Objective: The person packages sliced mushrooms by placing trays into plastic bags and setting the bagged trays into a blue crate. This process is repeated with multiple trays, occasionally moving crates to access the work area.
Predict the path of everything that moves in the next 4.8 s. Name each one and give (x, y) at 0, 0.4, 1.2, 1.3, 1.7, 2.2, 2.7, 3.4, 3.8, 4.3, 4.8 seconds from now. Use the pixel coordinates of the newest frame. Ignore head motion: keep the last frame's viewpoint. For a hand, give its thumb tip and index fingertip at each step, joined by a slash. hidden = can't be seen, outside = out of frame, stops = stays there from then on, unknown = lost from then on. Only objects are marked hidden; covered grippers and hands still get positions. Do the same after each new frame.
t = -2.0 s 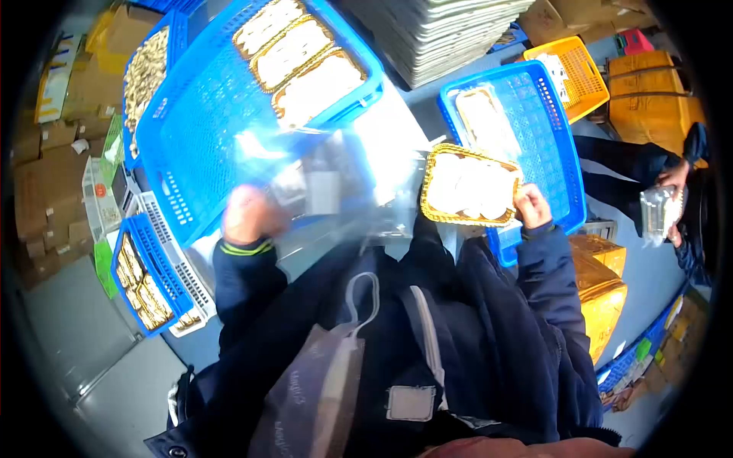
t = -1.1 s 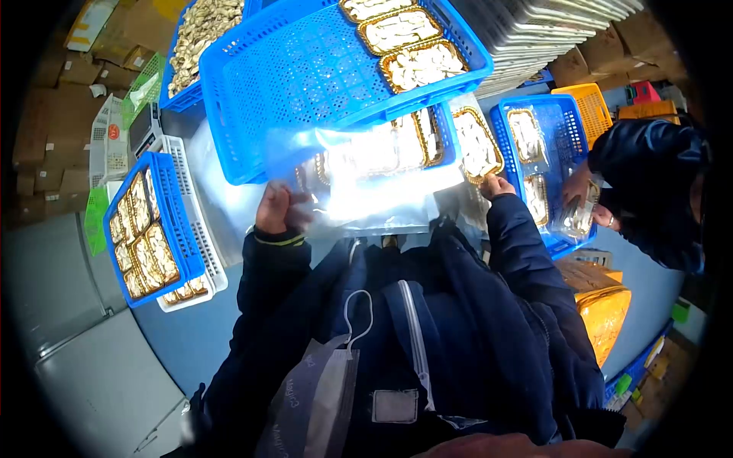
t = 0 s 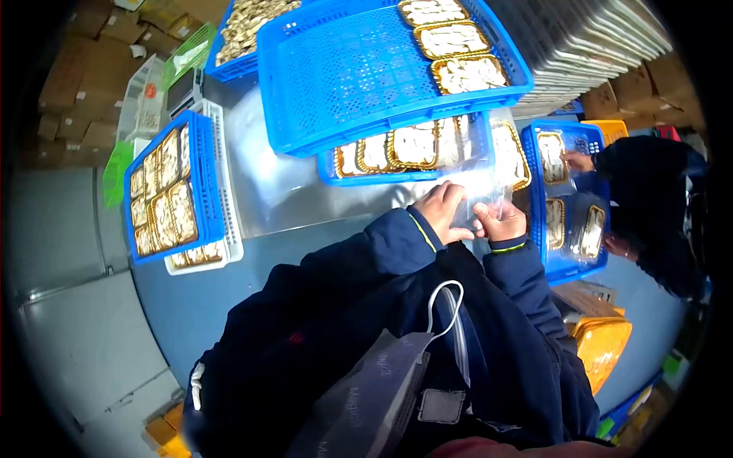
gold tray of sliced mushrooms: (508, 157) (508, 157) (501, 155) (504, 157) (561, 214) (488, 250) (501, 221) (487, 205) (499, 196) (514, 196) (545, 189)
clear plastic bag: (479, 177) (482, 177) (481, 166) (484, 166) (490, 155) (512, 160) (505, 162) (489, 174) (502, 183) (517, 191) (544, 190)
left hand: (468, 230)/(461, 194) (447, 196)/(444, 176) (437, 165)/(437, 165) (446, 167)/(446, 167) (475, 175)/(469, 171) (487, 183)/(474, 174) (476, 199)/(480, 195) (438, 152)/(447, 140) (476, 167)/(491, 175) (490, 194)/(509, 185) (539, 191)/(543, 187)
right hand: (476, 207)/(479, 207) (482, 208)/(483, 207) (526, 173)/(526, 177) (530, 177)/(530, 181) (576, 249)/(572, 251) (523, 275)/(521, 278) (527, 254)/(523, 256) (521, 237)/(517, 236) (527, 236)/(532, 236) (545, 238)/(538, 236) (561, 235)/(560, 241)

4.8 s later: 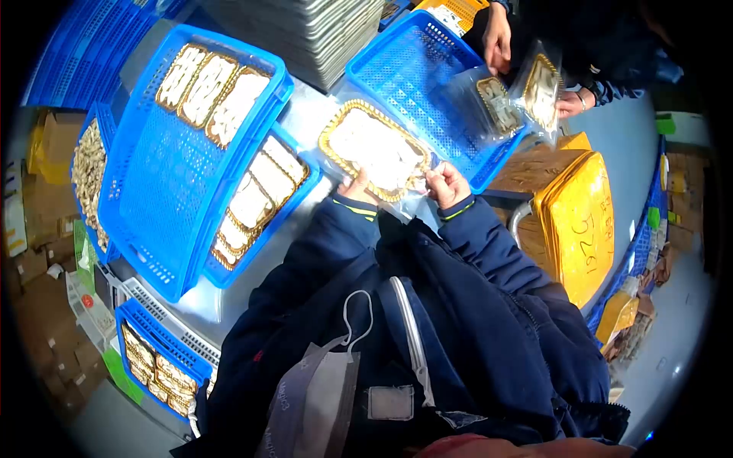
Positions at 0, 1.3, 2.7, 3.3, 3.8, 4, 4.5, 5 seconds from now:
gold tray of sliced mushrooms: (373, 150) (408, 116) (445, 139) (471, 143) (504, 100) stops
clear plastic bag: (373, 152) (407, 122) (434, 147) (459, 146) (495, 101) (489, 105) stops
left hand: (362, 166)/(372, 148) (379, 136)/(376, 123) (434, 111)/(431, 95) (442, 97)/(452, 105) (468, 74)/(477, 75) (482, 74)/(485, 76) (472, 82)/(468, 80) (468, 113)/(462, 110)
right hand: (429, 174)/(433, 180) (454, 130)/(448, 129) (443, 97)/(442, 104) (492, 108)/(495, 95) (519, 238)/(514, 237) (513, 248)/(509, 244) (528, 233)/(524, 231) (522, 216)/(521, 212)

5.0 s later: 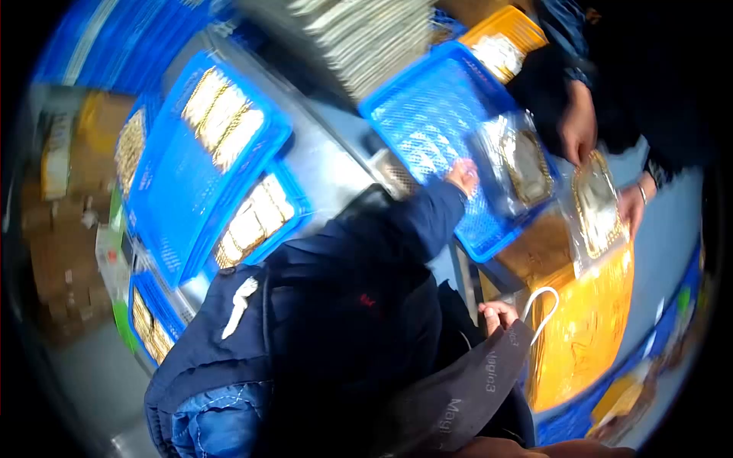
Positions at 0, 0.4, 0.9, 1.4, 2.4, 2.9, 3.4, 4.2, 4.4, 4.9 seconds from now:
gold tray of sliced mushrooms: (222, 119) (222, 119) (222, 119) (222, 119) (222, 119) (217, 115) (217, 122) (173, 206) (192, 278) (196, 284)
clear plastic bag: hidden hidden (177, 285) (175, 284) (148, 303) (145, 294) (138, 277) (142, 276) (145, 279) (134, 296)
left hand: (474, 175)/(469, 170) (287, 281)/(298, 283) (209, 320)/(212, 317) (192, 311)/(188, 308) (142, 332)/(139, 325) (145, 324)/(141, 319) (140, 297)/(137, 293) (140, 292)/(139, 289) (143, 290)/(143, 287) (146, 316)/(138, 313)
right hand: (487, 313)/(486, 308) (328, 290)/(328, 288) (210, 300)/(196, 293) (208, 287)/(210, 282) (133, 235)/(134, 234) (165, 169)/(166, 169) (171, 170)/(173, 170) (160, 260)/(160, 258) (168, 307)/(170, 308) (176, 307)/(178, 306)

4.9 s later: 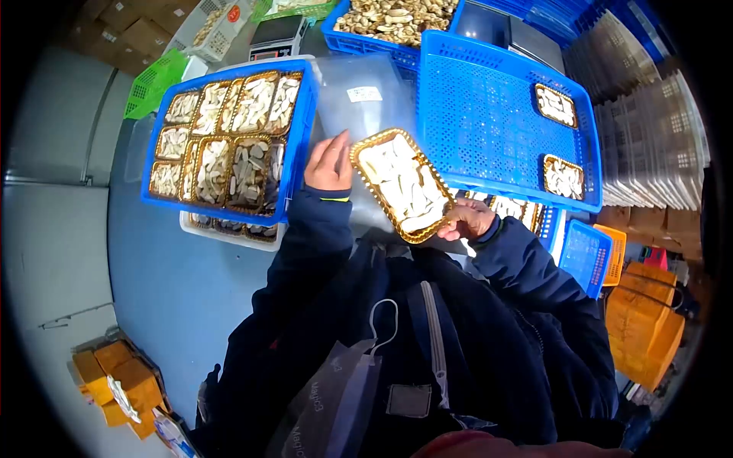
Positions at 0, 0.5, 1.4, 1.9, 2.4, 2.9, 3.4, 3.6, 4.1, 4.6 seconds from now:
gold tray of sliced mushrooms: (402, 185) (397, 163) (427, 166) (483, 189) (539, 213) (578, 235) (581, 258) (581, 267) (557, 253) (572, 252)
clear plastic bag: (362, 109) (377, 133) (422, 150) (481, 179) (541, 215) (581, 239) (582, 264) (582, 270) (557, 255) (571, 254)
left hand: (347, 151)/(348, 134) (374, 207)/(383, 176) (396, 151)/(434, 139) (466, 188)/(485, 177) (548, 228)/(551, 217) (593, 251)/(592, 249) (589, 272)/(593, 265) (574, 258)/(576, 254) (554, 252)/(552, 248) (460, 209)/(463, 230)
right hand: (449, 214)/(437, 211) (437, 200)/(429, 200) (469, 206)/(465, 207) (516, 240)/(515, 240) (571, 266)/(570, 271) (600, 278)/(599, 286) (599, 288)/(595, 282) (597, 285)/(594, 280) (567, 273)/(564, 274) (590, 253)/(586, 248)

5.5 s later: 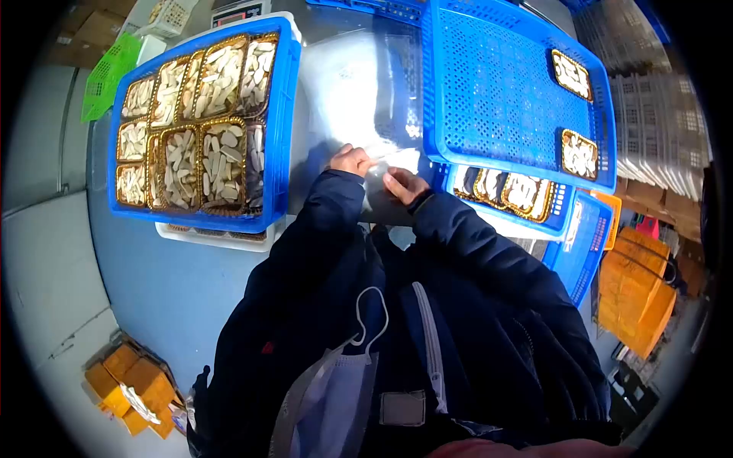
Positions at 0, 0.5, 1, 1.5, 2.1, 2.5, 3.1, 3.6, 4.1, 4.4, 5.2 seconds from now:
gold tray of sliced mushrooms: (578, 155) (578, 155) (578, 155) (578, 155) (574, 154) (560, 120) (477, 199) (396, 248) (418, 195) (419, 174) (443, 206)
clear plastic bag: (357, 109) (361, 104) (373, 105) (380, 107) (396, 139) (390, 109) (380, 103) (356, 120) (359, 112) (386, 127) (414, 155)
left hand: (372, 161)/(366, 161) (385, 181)/(376, 159) (360, 177)/(347, 165) (358, 163)/(353, 157) (355, 181)/(348, 176) (350, 162)/(340, 155) (359, 156)/(354, 146) (331, 173)/(322, 161) (345, 194)/(343, 165) (388, 220)/(403, 190) (382, 181)/(389, 140)
right hand: (386, 178)/(386, 174) (392, 161)/(388, 164) (384, 178)/(395, 182) (490, 189)/(487, 176) (580, 133)/(578, 137) (578, 110)/(576, 110) (524, 177)/(519, 175) (448, 226)/(441, 224) (469, 194)/(470, 191) (467, 192)/(468, 187) (489, 214)/(484, 210)

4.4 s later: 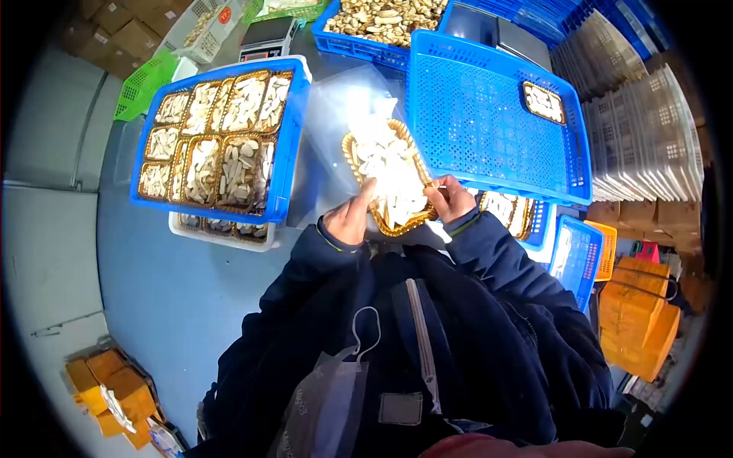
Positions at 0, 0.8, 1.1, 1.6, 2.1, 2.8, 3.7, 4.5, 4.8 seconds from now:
gold tray of sliced mushrooms: (389, 176) (407, 200) (428, 198) (476, 197) (504, 220) (558, 227) (569, 259) (584, 248) (578, 251)
clear plastic bag: (361, 135) (378, 157) (407, 171) (465, 190) (497, 221) (554, 233) (567, 261) (583, 250) (578, 254)
left hand: (363, 208)/(372, 180) (355, 171)/(366, 148) (392, 173)/(432, 162) (459, 204)/(478, 198) (496, 238)/(511, 232) (569, 251)/(570, 240) (553, 255)/(548, 255) (566, 255)/(562, 258) (487, 214)/(492, 220)
right hand: (430, 192)/(433, 189) (453, 212)/(450, 211) (474, 227)/(477, 225) (523, 246)/(519, 238) (530, 274)/(530, 273) (571, 271)/(573, 271) (570, 279)/(570, 277) (583, 264)/(585, 266) (558, 231)/(555, 228)

